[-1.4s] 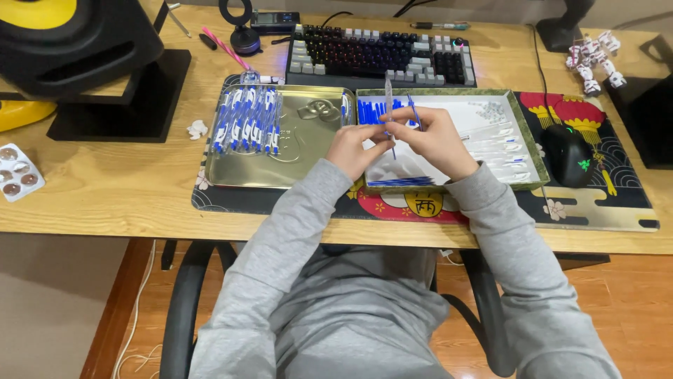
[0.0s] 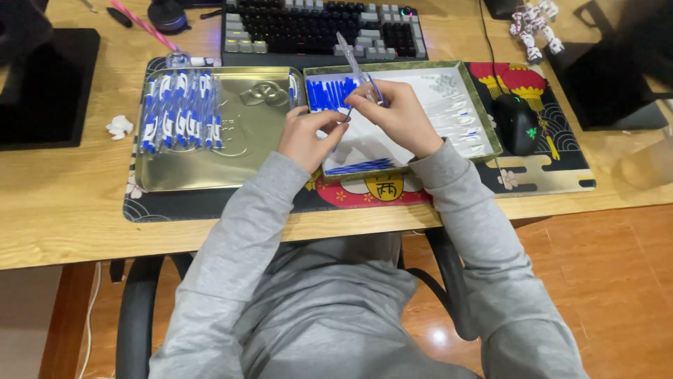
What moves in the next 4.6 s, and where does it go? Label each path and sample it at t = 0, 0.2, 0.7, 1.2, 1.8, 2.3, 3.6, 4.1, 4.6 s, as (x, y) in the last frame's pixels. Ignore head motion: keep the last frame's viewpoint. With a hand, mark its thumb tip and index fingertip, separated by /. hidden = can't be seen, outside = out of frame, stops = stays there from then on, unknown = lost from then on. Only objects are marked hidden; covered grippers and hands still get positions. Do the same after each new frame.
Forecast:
clear pen barrel: (353, 63) (429, 24) (455, 55) (493, 41) (437, 132) hidden hidden hidden hidden
thin blue ink refill: (349, 112) (363, 144) (366, 159) hidden hidden hidden hidden hidden hidden
thin blue ink refill: (376, 91) (444, 49) (467, 65) (530, 32) (458, 119) (430, 44) (380, 93) (379, 95) (370, 98)
blue and white ballpoint pen: (217, 116) (217, 116) (217, 116) (217, 116) (217, 116) (217, 116) hidden hidden (292, 98)
left hand: (345, 126)/(346, 125) (351, 144)/(352, 148) (361, 147)/(351, 161) (357, 145)/(349, 161) (353, 137)/(349, 157) (351, 135)/(348, 149) (242, 116)/(239, 112) (242, 110)/(239, 94) (292, 92)/(279, 79)
right hand: (350, 97)/(348, 107) (411, 56)/(416, 63) (445, 74)/(472, 89) (492, 47)/(497, 37) (448, 135)/(447, 127) (414, 60)/(397, 64) (359, 90)/(346, 101) (360, 92)/(346, 101) (357, 96)/(340, 94)

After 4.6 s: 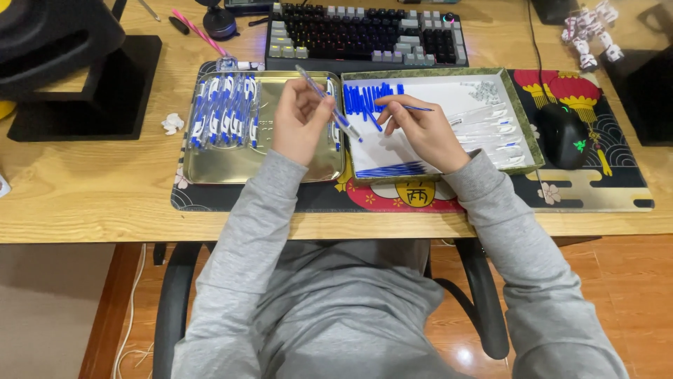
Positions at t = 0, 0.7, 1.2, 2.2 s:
thin blue ink refill: (406, 106) (409, 125) (407, 125) (396, 143)
blue and white ballpoint pen: (329, 104) (354, 138) (337, 120) (358, 118)
left hand: (330, 98)/(318, 86) (356, 123)/(367, 123) (340, 107)/(351, 99) (352, 115)/(354, 110)
right hand: (393, 104)/(376, 101) (385, 113)/(369, 105) (391, 110)/(373, 92) (375, 132)/(357, 124)

